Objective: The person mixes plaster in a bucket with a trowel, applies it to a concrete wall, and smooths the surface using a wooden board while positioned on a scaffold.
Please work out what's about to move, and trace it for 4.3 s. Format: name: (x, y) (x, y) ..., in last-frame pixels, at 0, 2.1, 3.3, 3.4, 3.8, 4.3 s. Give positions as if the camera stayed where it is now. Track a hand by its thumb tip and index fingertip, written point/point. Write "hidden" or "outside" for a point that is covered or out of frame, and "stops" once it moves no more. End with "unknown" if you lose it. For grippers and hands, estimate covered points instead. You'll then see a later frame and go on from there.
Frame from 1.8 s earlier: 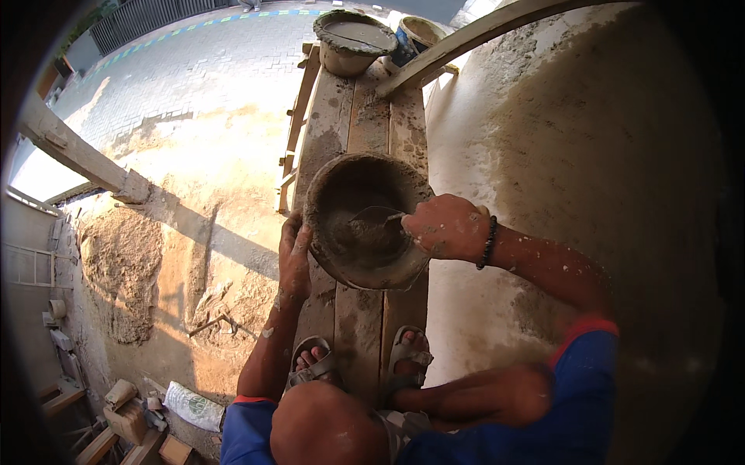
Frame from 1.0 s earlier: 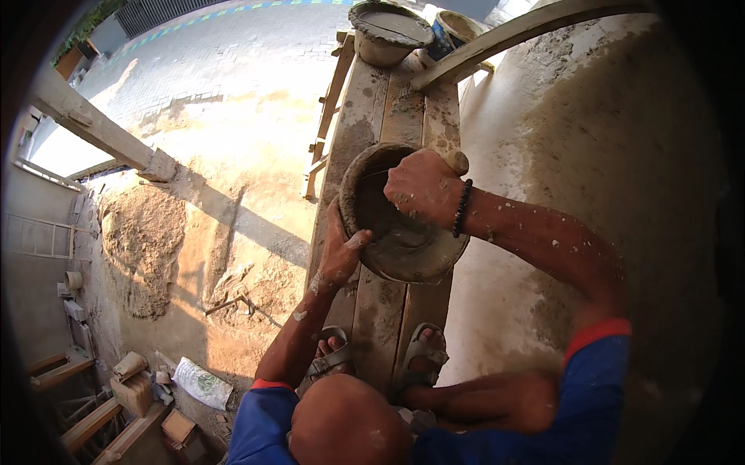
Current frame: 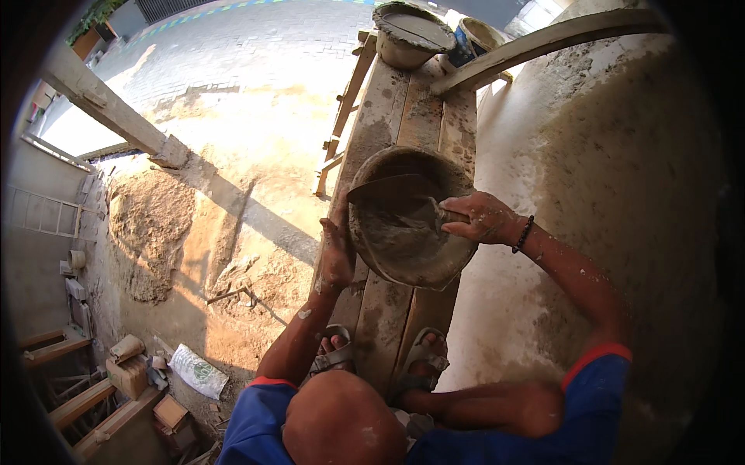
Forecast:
wooden-handled trowel: (407, 193) (425, 163) (412, 199) (434, 168) (405, 233) (399, 224)
left hand: (321, 219)/(346, 191) (376, 225)/(366, 205) (358, 228)/(348, 204) stops
right hand: (448, 227)/(444, 205) (457, 198)/(458, 192) (450, 223)/(455, 222) (447, 209)/(451, 208) (434, 249)/(440, 245) (435, 244)/(438, 240)

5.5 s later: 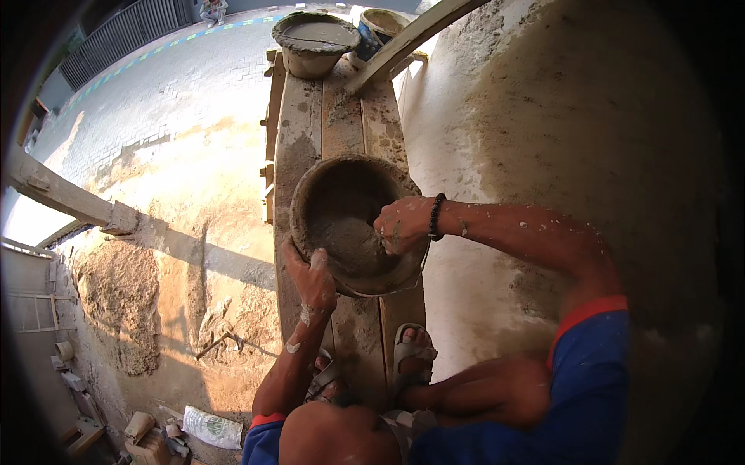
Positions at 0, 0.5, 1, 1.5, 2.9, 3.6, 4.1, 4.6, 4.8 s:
wooden-handled trowel: (361, 238) (360, 193) (364, 173) (358, 241) (374, 244) (369, 196) (377, 207) (356, 243) (386, 192)
left hand: (320, 251)/(302, 230) (315, 250)/(300, 231) (321, 250)/(305, 229) (332, 259)/(310, 237) (341, 272)/(313, 246) (333, 260)/(311, 233) (317, 255)/(299, 230) (324, 263)/(304, 237) (324, 268)/(304, 246)
right hand: (396, 243)/(393, 237) (387, 218)/(390, 212) (396, 204)/(398, 196) (398, 260)/(387, 249) (401, 253)/(402, 244) (390, 217)/(394, 212) (419, 213)/(421, 209) (411, 254)/(415, 251) (412, 229)/(412, 221)

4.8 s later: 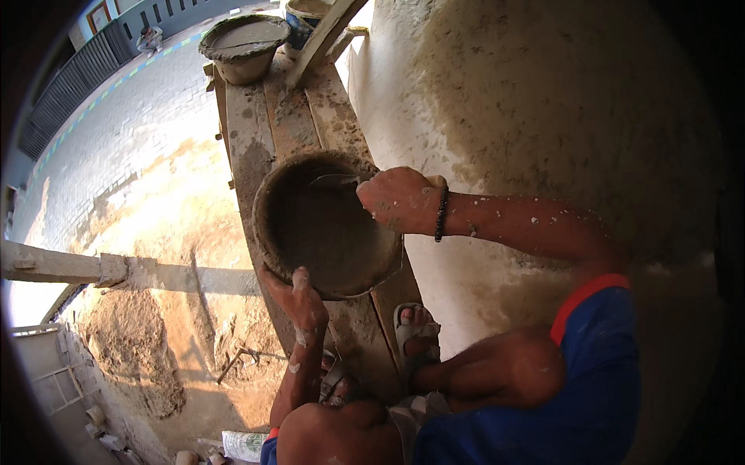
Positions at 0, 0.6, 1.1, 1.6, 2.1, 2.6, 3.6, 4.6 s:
mortar-coated bucket with wire handle: (327, 224) (313, 229) (319, 227) (319, 227) (319, 227) (319, 228) (318, 230) (393, 345)
wooden-handled trowel: (340, 181) (351, 210) (418, 190) (407, 203) (397, 210) (388, 206) (412, 224) (460, 302)
left hand: (298, 273)/(274, 256) (284, 273)/(264, 259) (267, 284)/(245, 279) (280, 326)/(261, 321) (261, 325)/(247, 320) (247, 305)/(237, 301) (246, 270)/(251, 266) (341, 384)/(317, 358)
right hand: (375, 212)/(374, 204) (400, 222)/(396, 207) (422, 219)/(429, 224) (390, 254)/(407, 243) (384, 254)/(400, 245) (380, 253)/(391, 242) (402, 261)/(411, 254) (500, 328)/(501, 310)

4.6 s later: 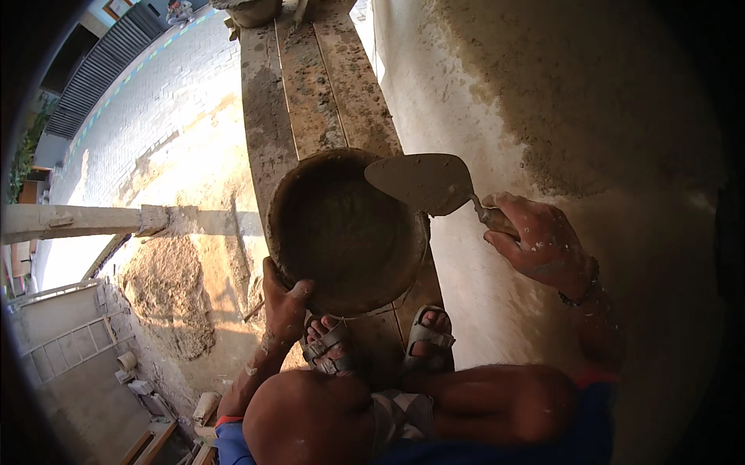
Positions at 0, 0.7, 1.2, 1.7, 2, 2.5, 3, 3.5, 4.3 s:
mortar-coated bucket with wire handle: (347, 230) (341, 237) (322, 241) (328, 241) (330, 238) (328, 239) (357, 236) (353, 234) (345, 232)
wooden-handled trowel: (433, 187) (358, 258) (349, 237) (370, 222) (459, 219) (574, 186) (411, 203) (367, 256) (489, 175)
left hand: (303, 282)/(287, 254) (316, 287)/(295, 259) (285, 300)/(268, 258) (265, 296)/(265, 274) (256, 258)/(246, 242) (259, 252)/(253, 233) (297, 257)/(282, 223) (324, 254)/(301, 223) (280, 249)/(272, 222)
right hand: (490, 231)/(490, 204) (401, 273)/(404, 257) (405, 262)/(411, 238) (436, 272)/(442, 240) (534, 284)/(543, 243) (589, 229)/(597, 217) (477, 247)/(470, 224) (419, 275)/(416, 254) (535, 204)/(530, 190)

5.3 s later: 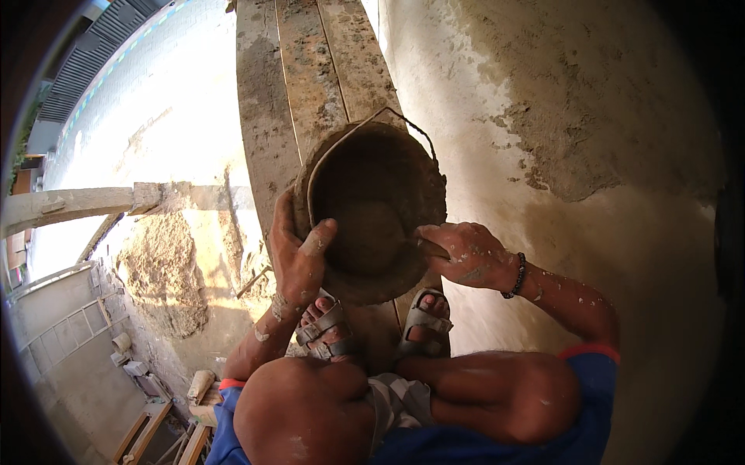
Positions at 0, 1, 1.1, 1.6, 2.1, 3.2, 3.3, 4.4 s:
mortar-coated bucket with wire handle: (369, 214) (347, 208) (338, 209) (341, 210) (340, 209) (364, 207) (364, 209) (370, 216)
wooden-handled trowel: (382, 236) (673, 101) (631, 112) (542, 197) (606, 209) (561, 207) (516, 217) (401, 220)
left hand: (328, 220)/(309, 185) (280, 210)/(276, 182) (273, 212)/(265, 185) (271, 210)/(257, 190) (268, 211)/(257, 190) (299, 217)/(294, 183) (303, 219)/(296, 183) (315, 232)/(299, 193)
right hand: (429, 254)/(421, 233) (672, 152)/(678, 142) (642, 175)/(650, 160) (550, 239)/(558, 229) (603, 263)/(618, 254) (601, 285)/(607, 250) (571, 284)/(570, 247) (458, 262)/(452, 231)

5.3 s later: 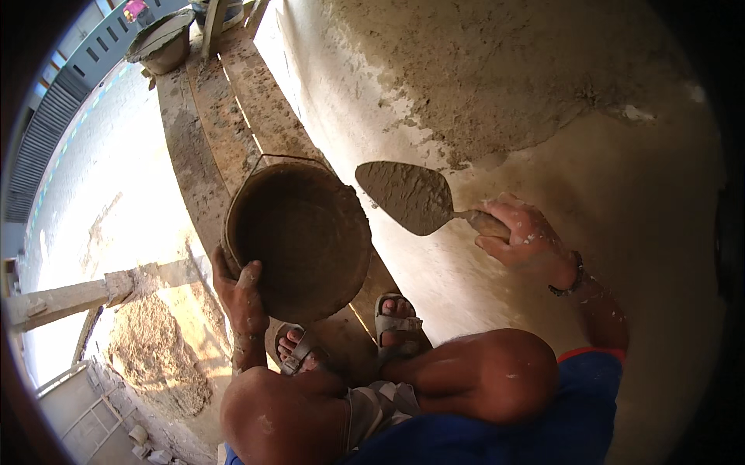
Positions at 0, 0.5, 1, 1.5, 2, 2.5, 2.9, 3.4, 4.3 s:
mortar-coated bucket with wire handle: (297, 242) (313, 245) (287, 245) (297, 239) (311, 240) (302, 241) (282, 244) (284, 240) (305, 252)
wooden-handled trowel: (416, 201) (330, 263) (329, 218) (637, 61) (345, 205) (314, 253) (341, 188) (625, 13) (329, 266)
left hand: (255, 264)/(231, 237) (287, 276)/(259, 239) (236, 271)/(225, 240) (246, 266)/(235, 235) (279, 265)/(256, 229) (263, 273)/(244, 237) (233, 265)/(225, 238) (230, 254)/(227, 243) (271, 270)/(259, 264)
right hand: (489, 235)/(483, 208) (368, 279)/(356, 256) (419, 247)/(413, 210) (643, 119)/(648, 112) (397, 225)/(378, 207) (373, 270)/(357, 245) (441, 226)/(433, 177) (642, 64)/(646, 52) (362, 275)/(352, 257)

